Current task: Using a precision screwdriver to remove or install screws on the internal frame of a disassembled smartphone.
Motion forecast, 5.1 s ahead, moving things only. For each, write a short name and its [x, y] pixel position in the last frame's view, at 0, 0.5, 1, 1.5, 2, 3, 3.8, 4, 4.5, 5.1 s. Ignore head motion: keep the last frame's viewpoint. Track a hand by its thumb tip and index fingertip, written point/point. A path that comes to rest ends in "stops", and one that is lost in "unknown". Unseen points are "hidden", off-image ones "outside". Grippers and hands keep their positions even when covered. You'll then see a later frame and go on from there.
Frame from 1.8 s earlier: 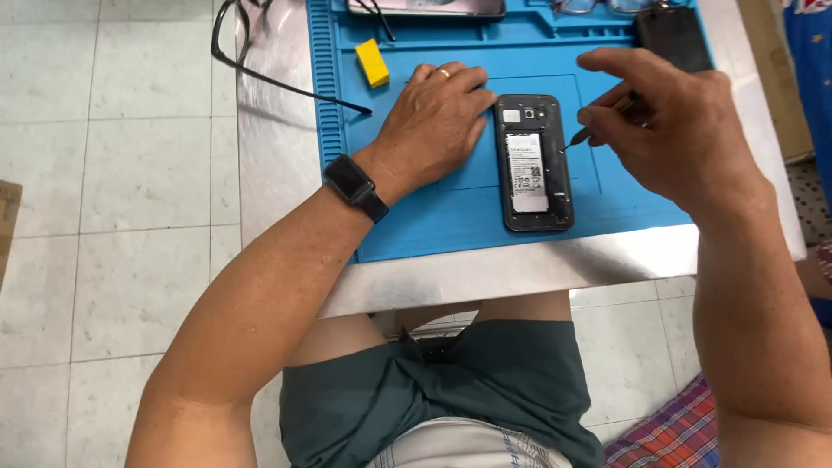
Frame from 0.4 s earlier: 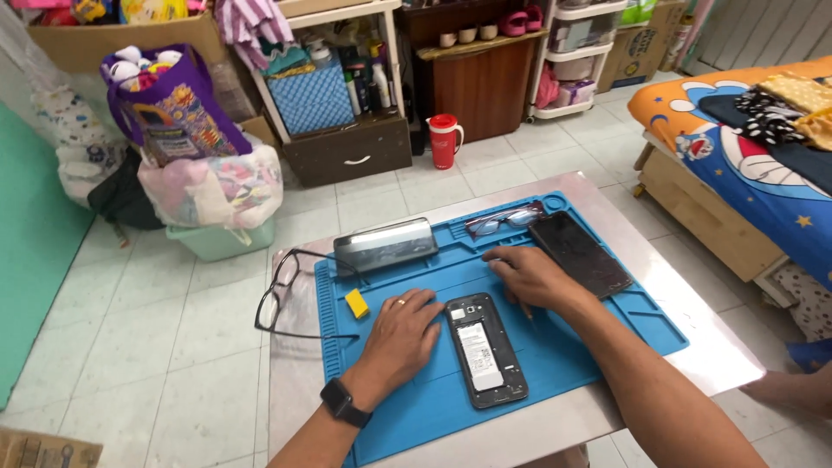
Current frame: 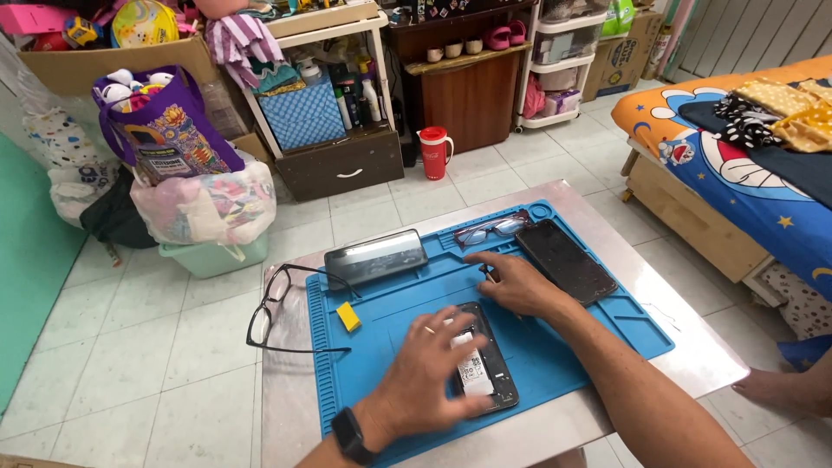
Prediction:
precision screwdriver: [501, 289] [498, 296] [497, 297] [498, 289] [496, 288] [472, 330] [472, 329] [472, 329] [482, 326] [465, 332]
opened smartphone with exposed battery: [482, 358] [478, 356] [475, 345] [467, 351] stops
left hand: [490, 402]/[485, 342] [510, 421]/[513, 366] [505, 395]/[506, 352] [452, 333]/[444, 298] [435, 319]/[434, 292] [430, 333]/[432, 302] [433, 334]/[435, 307] [433, 333]/[435, 306] [434, 339]/[435, 310] [435, 341]/[437, 316]
right hand: [479, 285]/[462, 258] [478, 265]/[463, 251] [477, 268]/[460, 256] [479, 277]/[465, 250] [479, 278]/[467, 251] [459, 309]/[456, 313] [458, 310]/[456, 318] [459, 310]/[457, 320] [467, 323]/[456, 301] [455, 325]/[441, 316]

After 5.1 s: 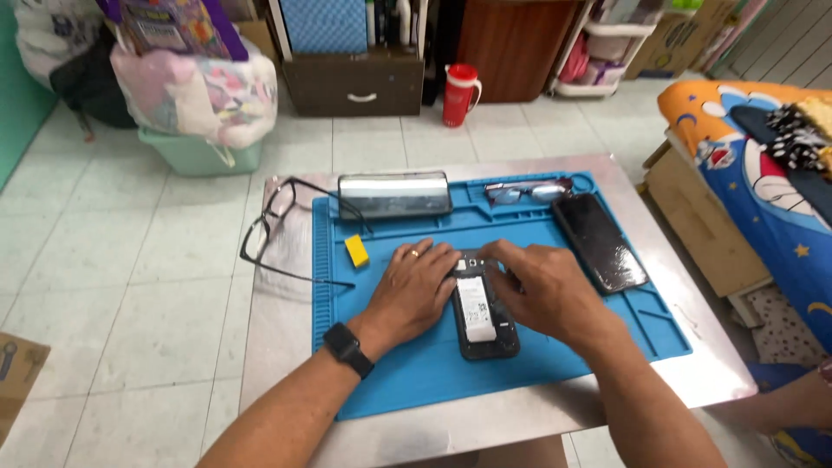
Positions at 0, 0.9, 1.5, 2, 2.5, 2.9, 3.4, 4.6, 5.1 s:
precision screwdriver: [501, 277] [506, 279] [511, 270] [509, 275] [522, 297] [512, 293] [511, 282] [519, 295] [514, 309]
right hand: [491, 268]/[478, 255] [507, 275]/[475, 257] [500, 268]/[477, 241] [500, 273]/[488, 237] [516, 285]/[515, 250] [510, 277]/[511, 241] [504, 278]/[496, 242] [511, 286]/[507, 251] [511, 302]/[494, 262]

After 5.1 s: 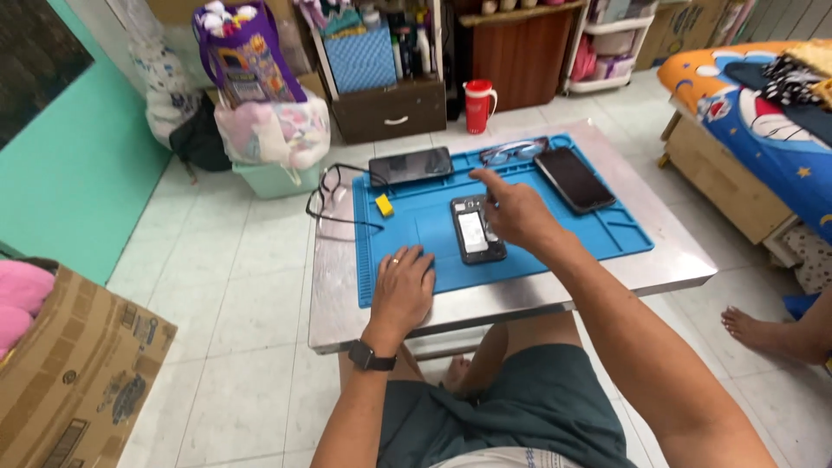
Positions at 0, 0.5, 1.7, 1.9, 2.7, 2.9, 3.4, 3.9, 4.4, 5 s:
right hand: [488, 204]/[470, 175] [480, 195]/[474, 180] [479, 197]/[479, 179] [478, 206]/[471, 183] [475, 197]/[464, 176] [477, 203]/[461, 172] [474, 199]/[460, 174] [473, 201]/[466, 177] [485, 194]/[489, 181] [476, 191]/[466, 180]

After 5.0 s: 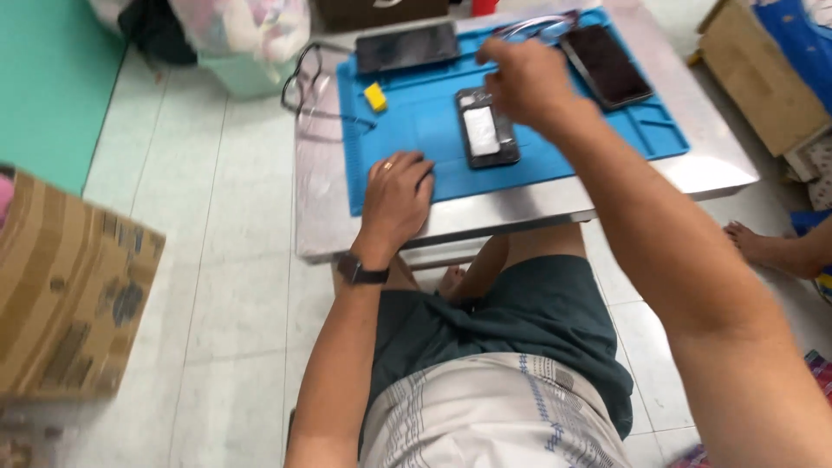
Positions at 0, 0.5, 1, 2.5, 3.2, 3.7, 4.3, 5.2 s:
precision screwdriver: [498, 94] [504, 77] [514, 30] [511, 67] [506, 56] [491, 55] [516, 45] [511, 42]
left hand: [428, 177]/[434, 164] [432, 176]/[436, 166] [455, 106]/[462, 103] [455, 93]/[462, 67] [456, 90]/[462, 67] [453, 80]/[464, 69] [455, 88]/[471, 78] [464, 106]/[469, 84]
right hand: [493, 73]/[482, 59] [491, 82]/[486, 50] [516, 6]/[522, 8] [498, 60]/[499, 46] [509, 51]/[487, 38] [501, 62]/[467, 41] [498, 46]/[488, 24] [505, 58]/[483, 17]

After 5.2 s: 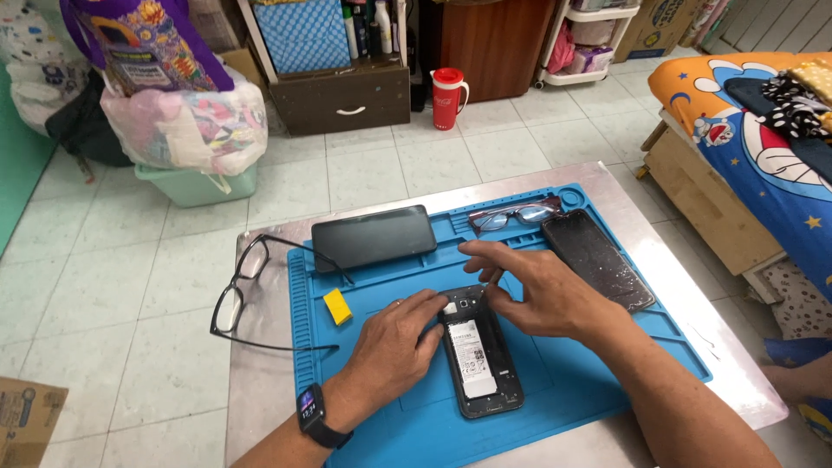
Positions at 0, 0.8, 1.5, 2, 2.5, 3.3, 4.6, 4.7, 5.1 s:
left hand: [441, 330]/[445, 297] [440, 329]/[445, 302] [442, 334]/[447, 302] [442, 333]/[442, 311] stops
right hand: [489, 288]/[461, 249] [484, 288]/[466, 251] [484, 283]/[470, 247] [494, 261]/[494, 238] [494, 255]/[488, 236] [489, 258]/[481, 238] [502, 265]/[477, 244] [496, 263]/[478, 242] [498, 257]/[495, 263]

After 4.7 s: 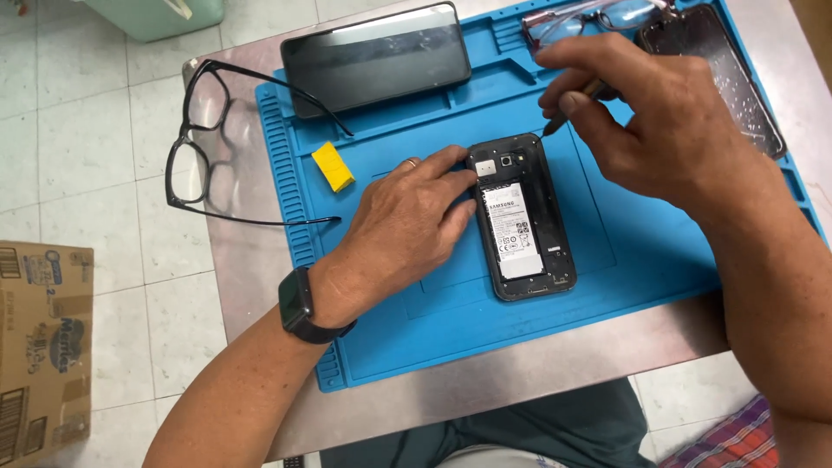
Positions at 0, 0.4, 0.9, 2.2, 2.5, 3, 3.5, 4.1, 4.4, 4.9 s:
precision screwdriver: [577, 104] [581, 100] [580, 99] [581, 105] [557, 115] [540, 124] [522, 119] [516, 124] [527, 109] [524, 111]
left hand: [468, 206]/[477, 173] [469, 207]/[477, 171] [469, 207]/[478, 171] [470, 204]/[477, 173] [471, 202]/[476, 181] [472, 202]/[473, 189] [472, 199]/[473, 182] [472, 199]/[472, 186] [470, 198]/[470, 189] [467, 196]/[466, 193]
right hand: [570, 96]/[548, 57] [568, 88]/[562, 98] [566, 79]/[564, 101] [568, 94]/[563, 54] [546, 97]/[548, 68] [537, 109]/[533, 81] [516, 110]/[491, 67] [516, 110]/[481, 68] [508, 104]/[510, 36] [528, 99]/[502, 44]

